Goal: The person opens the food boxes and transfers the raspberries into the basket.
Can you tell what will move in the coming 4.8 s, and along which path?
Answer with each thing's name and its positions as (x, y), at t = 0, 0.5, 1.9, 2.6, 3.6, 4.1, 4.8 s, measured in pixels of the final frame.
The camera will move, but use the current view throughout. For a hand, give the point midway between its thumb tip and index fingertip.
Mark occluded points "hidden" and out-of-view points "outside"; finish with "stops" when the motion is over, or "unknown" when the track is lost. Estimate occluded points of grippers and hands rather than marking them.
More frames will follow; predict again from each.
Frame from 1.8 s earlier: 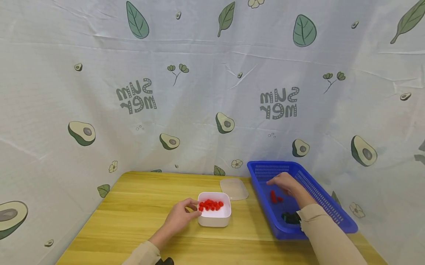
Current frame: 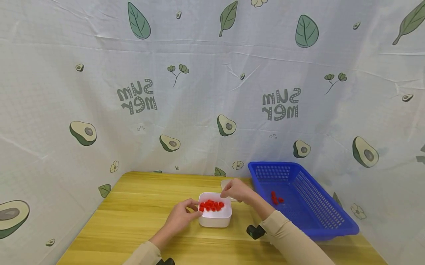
right hand: (229, 198) (225, 206) (222, 209) (220, 212) (216, 214) (216, 215) (216, 212)

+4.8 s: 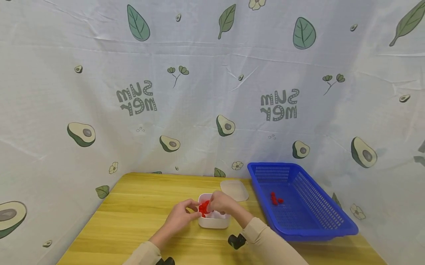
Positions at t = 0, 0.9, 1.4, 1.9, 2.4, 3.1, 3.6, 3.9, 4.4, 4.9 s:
red raspberry: hidden (219, 192) (234, 183) (252, 178) (268, 183) (281, 196) (286, 213) stops
right hand: (215, 212) (227, 194) (241, 186) (261, 181) (277, 188) (296, 197) (293, 195) (276, 192) (257, 184) (242, 189)

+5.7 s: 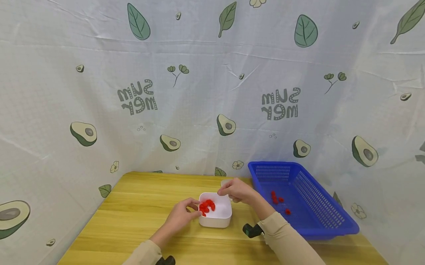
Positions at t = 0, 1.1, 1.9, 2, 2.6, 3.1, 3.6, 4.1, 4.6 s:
right hand: (226, 196) (213, 211) (211, 216) stops

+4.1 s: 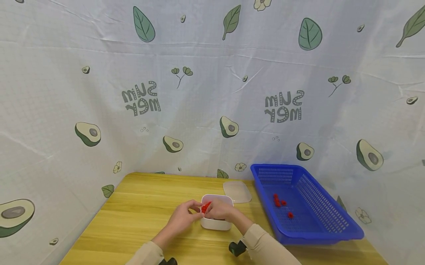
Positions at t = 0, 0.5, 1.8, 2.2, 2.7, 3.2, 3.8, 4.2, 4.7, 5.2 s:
red raspberry: hidden hidden (212, 202) (220, 196) (237, 186) (254, 183) (271, 187) (276, 191) (284, 199) (282, 213)
right hand: (213, 221) (214, 220) (221, 205) (228, 199) (245, 189) (263, 186) (281, 190) (291, 193) (299, 200) (302, 201)

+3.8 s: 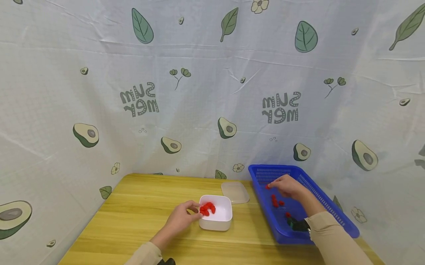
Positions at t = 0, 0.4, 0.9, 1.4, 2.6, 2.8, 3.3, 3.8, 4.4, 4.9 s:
red raspberry: (268, 187) (274, 190) (281, 199) (279, 213) stops
right hand: (278, 190) (288, 193) (296, 200) (299, 201) (250, 189) (243, 190) (229, 197) (218, 204) (213, 213) (211, 219)

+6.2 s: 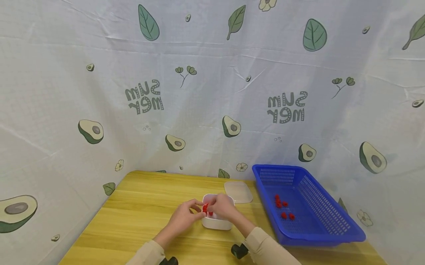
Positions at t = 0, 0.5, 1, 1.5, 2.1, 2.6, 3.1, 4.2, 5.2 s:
red raspberry: hidden hidden hidden hidden hidden hidden (212, 211) (236, 185) (269, 186)
right hand: (215, 212) (219, 211) (218, 217) (217, 217) (216, 218) (217, 217) (218, 212) (245, 186) (279, 188)

